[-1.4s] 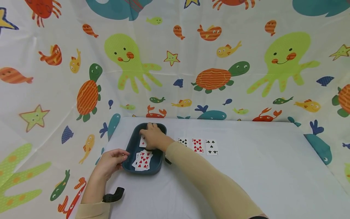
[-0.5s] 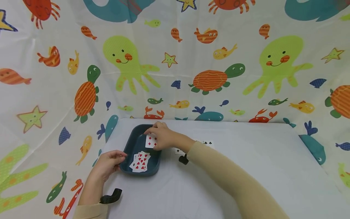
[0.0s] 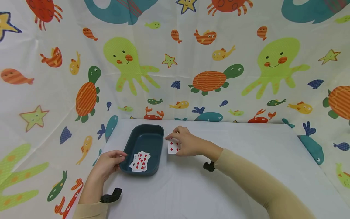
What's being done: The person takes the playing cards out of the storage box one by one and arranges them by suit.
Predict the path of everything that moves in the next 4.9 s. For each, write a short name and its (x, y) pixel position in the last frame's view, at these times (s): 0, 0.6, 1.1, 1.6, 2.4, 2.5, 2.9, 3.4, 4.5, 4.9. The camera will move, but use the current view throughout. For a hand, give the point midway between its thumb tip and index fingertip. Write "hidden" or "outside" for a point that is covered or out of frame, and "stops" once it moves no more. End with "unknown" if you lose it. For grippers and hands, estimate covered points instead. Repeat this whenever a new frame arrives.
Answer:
six of diamonds card: (173, 146) (207, 147) (220, 150) (223, 150) stops
right hand: (167, 147) (201, 149) (215, 152) (218, 151) (201, 148) (195, 147) (167, 145) (139, 154) (132, 164) (131, 163)

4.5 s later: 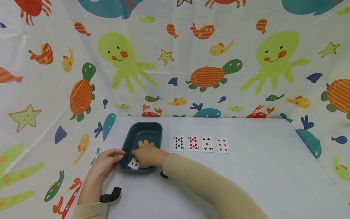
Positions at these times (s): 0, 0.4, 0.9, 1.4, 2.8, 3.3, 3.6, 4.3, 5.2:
nine of hearts card: (138, 161) (138, 159) (138, 154) (149, 153) (194, 166) stops
right hand: (131, 162) (129, 161) (130, 156) (142, 154) (188, 169) (181, 165) (158, 159) (126, 158) (126, 161)

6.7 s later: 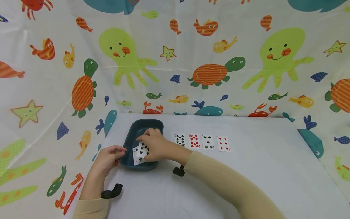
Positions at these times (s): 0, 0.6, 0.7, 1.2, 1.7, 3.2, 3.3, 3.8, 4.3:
nine of spades card: (143, 150) (167, 154) (170, 156) (176, 161) stops
four of clubs card: (141, 154) (141, 154) (141, 154) (141, 154) (141, 154) (141, 154) (141, 154) (138, 153) (146, 146)
right hand: (137, 150) (160, 155) (164, 157) (170, 163) (167, 150) (132, 157) (133, 157) (130, 153) (139, 147)

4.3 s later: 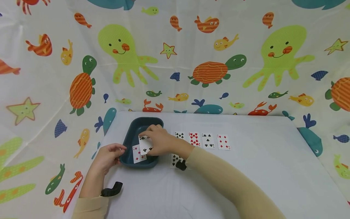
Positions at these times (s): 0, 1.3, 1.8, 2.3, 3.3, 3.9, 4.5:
four of clubs card: (145, 145) (202, 155) (212, 160) stops
right hand: (139, 146) (196, 156) (207, 162) (203, 160) (145, 153) (132, 153) (131, 155)

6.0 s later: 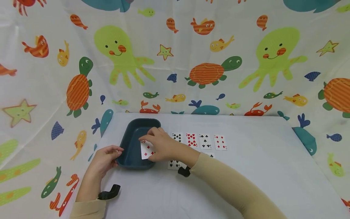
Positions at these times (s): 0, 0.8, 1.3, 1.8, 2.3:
five of diamonds card: (148, 150) (193, 154) (221, 164) (227, 165) (227, 163)
right hand: (140, 150) (187, 155) (215, 165) (222, 166) (221, 164)

